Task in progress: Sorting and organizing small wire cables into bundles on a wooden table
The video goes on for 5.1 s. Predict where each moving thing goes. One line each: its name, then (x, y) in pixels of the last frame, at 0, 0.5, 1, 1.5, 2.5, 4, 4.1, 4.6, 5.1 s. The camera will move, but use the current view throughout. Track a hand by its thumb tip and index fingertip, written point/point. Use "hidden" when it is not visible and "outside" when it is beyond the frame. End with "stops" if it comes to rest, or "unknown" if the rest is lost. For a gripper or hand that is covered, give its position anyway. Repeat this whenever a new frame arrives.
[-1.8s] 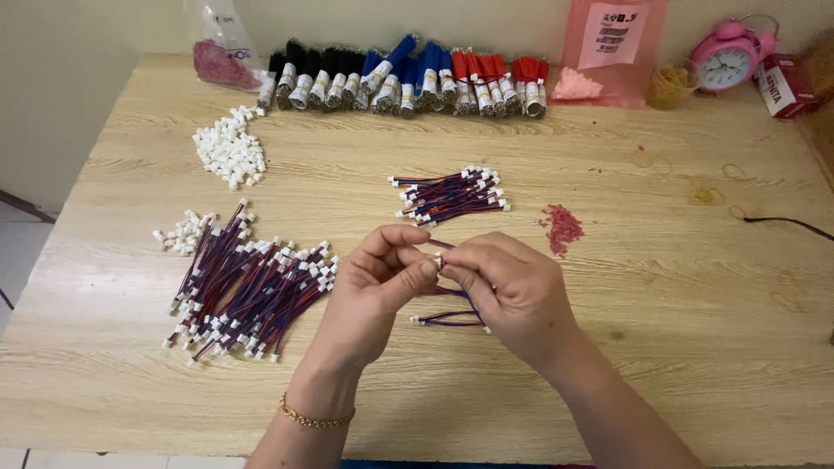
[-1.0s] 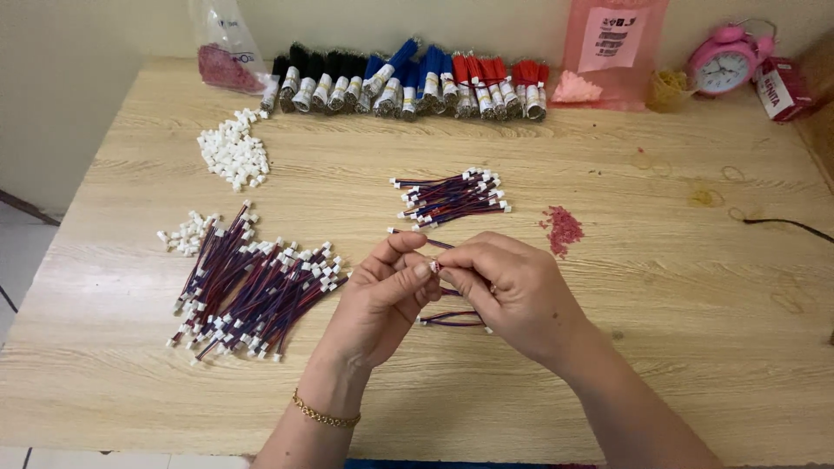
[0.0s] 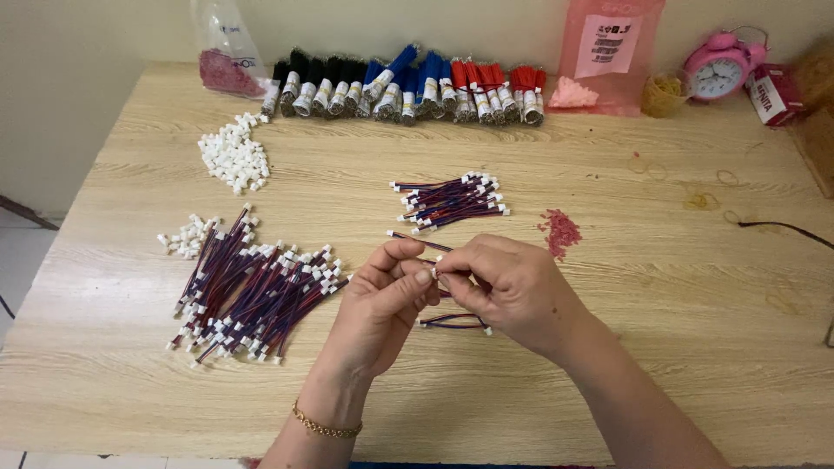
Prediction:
red-blue cable with white connectors: (456, 279) (468, 294) (457, 282) (454, 275) (510, 262) (445, 237) (448, 236) (451, 234) (443, 255)
left hand: (427, 274)/(421, 249) (438, 273)/(430, 246) (438, 283)/(434, 251) (407, 300)/(410, 276) (468, 293)/(467, 262) (401, 256)/(401, 247) (404, 257)/(404, 248) (417, 252)/(416, 243) (416, 253)/(418, 246)
right hand: (444, 276)/(435, 273) (451, 274)/(439, 274) (442, 286)/(437, 282) (454, 286)/(468, 291) (512, 253)/(518, 250) (535, 218)/(541, 226) (536, 214)/(542, 224) (490, 239)/(494, 226) (460, 257)/(450, 255)

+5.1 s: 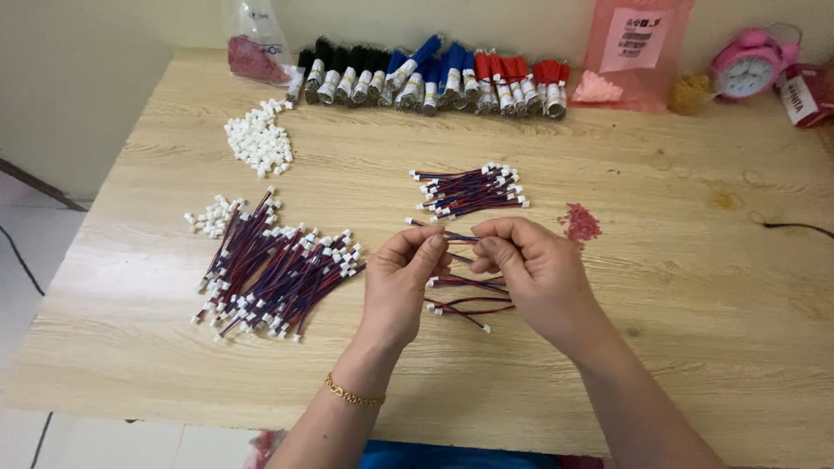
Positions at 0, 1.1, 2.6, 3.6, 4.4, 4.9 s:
red-blue cable with white connectors: (467, 238) (476, 249) (481, 251) (476, 285) (483, 278) (483, 278)
red-blue cable with white connectors: (443, 232) (443, 232) (443, 232) (443, 232) (445, 234) (447, 213)
left hand: (440, 237)/(441, 230) (449, 246)/(449, 237) (457, 252)/(449, 227) (456, 288)/(454, 245) (414, 221)/(412, 214) (414, 231)/(411, 217)
right hand: (486, 240)/(475, 238) (502, 253)/(503, 245) (467, 251)/(462, 246) (468, 292)/(467, 280) (568, 229)/(568, 216) (557, 222)/(562, 221)

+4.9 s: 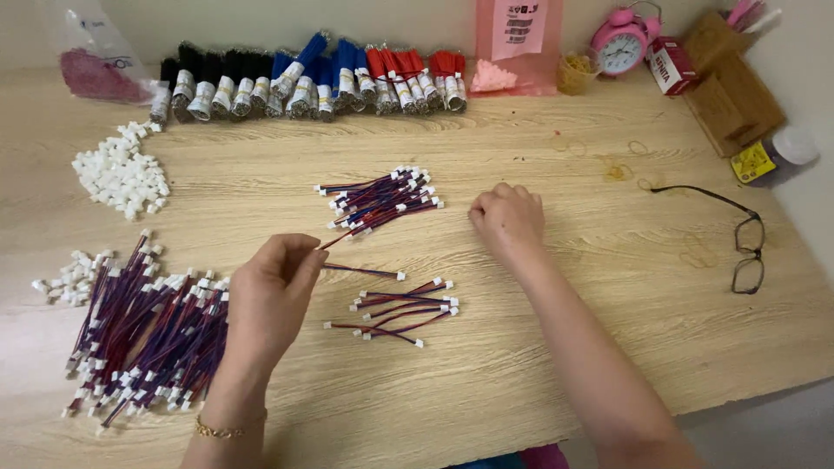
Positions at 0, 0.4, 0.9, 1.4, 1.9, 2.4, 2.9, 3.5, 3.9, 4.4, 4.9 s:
red-blue cable with white connectors: (354, 231) (352, 246) (365, 242) (372, 253) (400, 260) (403, 277) (397, 282) (402, 299) (401, 294) (401, 294) hidden
red-blue cable with white connectors: (361, 270) (361, 270) (361, 270) (361, 270) (361, 270) (361, 270) (361, 270) (361, 270) (361, 270) (345, 278) (360, 256)
left hand: (320, 258)/(315, 242) (311, 261)/(307, 251) (307, 256)/(307, 242) (341, 267)/(344, 252) (348, 276)/(340, 254) (357, 283)/(351, 261) (352, 279)/(344, 253) (367, 315)/(369, 289) (305, 284)/(305, 266) (317, 267)/(311, 260) (324, 252)/(323, 242)
right hand: (473, 216)/(477, 213) (475, 205)/(478, 204) (461, 207)/(468, 209) (378, 272)/(371, 265) (362, 281)/(351, 280) (359, 288)/(362, 271) (361, 285)/(355, 278) (394, 282)/(391, 274) (476, 220)/(480, 213) (477, 202)/(483, 204) (401, 250)/(385, 245)

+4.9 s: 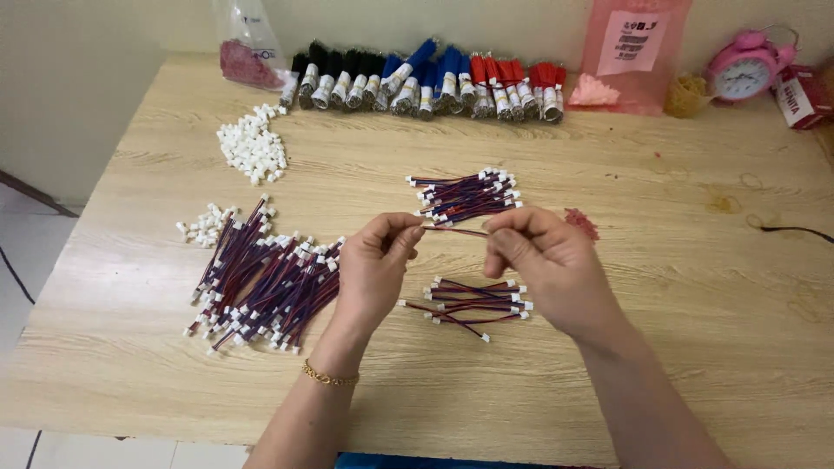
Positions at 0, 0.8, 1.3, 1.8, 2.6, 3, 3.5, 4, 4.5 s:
red-blue cable with white connectors: (465, 231) (482, 244) (483, 266) (474, 284) (475, 277) (475, 277) (475, 277) hidden hidden
red-blue cable with white connectors: hidden hidden hidden hidden (447, 197) (439, 213) (449, 210) (452, 207) (500, 226)
left hand: (419, 230)/(419, 221) (446, 241)/(442, 220) (450, 253)/(446, 231) (443, 281)/(444, 259) (420, 211)/(418, 202) (406, 200)/(407, 191) (417, 204)/(417, 192) (412, 215)/(414, 204) (434, 239)/(434, 222)
right hand: (498, 234)/(483, 228) (460, 241)/(457, 237) (457, 254)/(454, 255) (456, 286)/(455, 283) (592, 245)/(584, 233) (579, 244)/(561, 235) (546, 257)/(549, 253) (546, 222)/(551, 222) (468, 265)/(465, 247)

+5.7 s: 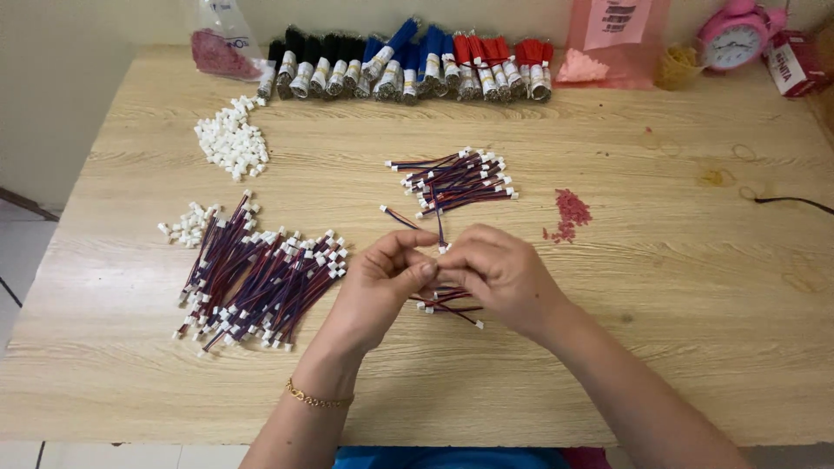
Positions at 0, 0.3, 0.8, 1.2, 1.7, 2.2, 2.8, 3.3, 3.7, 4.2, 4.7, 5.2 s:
red-blue cable with white connectors: hidden hidden hidden (443, 162) (442, 166) (437, 170) (464, 171) (440, 213) (443, 222) (440, 220) (425, 216) hidden
left hand: (433, 266)/(434, 238) (436, 292)/(437, 258) (441, 278)/(441, 247) (433, 184)/(443, 176) (421, 186)/(422, 187) (418, 176)/(420, 169) (424, 192)/(422, 183) (442, 235)/(435, 215) (444, 244)/(435, 221) (438, 241)/(431, 212) (416, 211)/(424, 188) (419, 186)/(424, 182)
right hand: (442, 269)/(439, 272) (447, 293)/(443, 287) (445, 274)/(439, 270) (478, 241)/(471, 234) (548, 248)/(548, 239) (551, 223)/(556, 215) (479, 235)/(477, 220) (455, 246)/(456, 237) (445, 251)/(450, 240) (457, 248)/(451, 239) (445, 236)/(431, 232) (559, 235)/(558, 225)

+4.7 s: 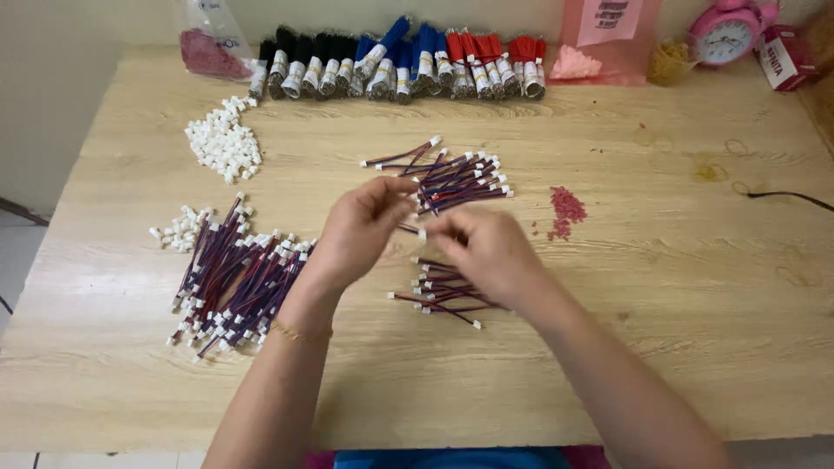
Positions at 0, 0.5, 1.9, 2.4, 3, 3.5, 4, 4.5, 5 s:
red-blue cable with white connectors: hidden (445, 215) (452, 193) (452, 197) (462, 211) (461, 212) (454, 213) (452, 256) (452, 256)
red-blue cable with white connectors: (408, 229) (408, 229) (408, 229) (408, 229) (408, 229) (408, 229) (408, 229) (444, 237) (450, 187)
left hand: (411, 211)/(418, 187) (413, 185)/(419, 181) (430, 193)/(432, 182) (435, 197)/(429, 179) (443, 212)/(435, 188) (441, 209)/(436, 182) (437, 213)/(437, 184) (401, 235)/(403, 227) (409, 212)/(414, 197)
right hand: (440, 235)/(425, 232) (554, 232)/(554, 222) (463, 192)/(457, 190) (458, 203)/(452, 190) (456, 210)/(449, 209) (451, 208)/(444, 208) (441, 220)/(437, 210) (521, 234)/(511, 224) (527, 236)/(529, 232)

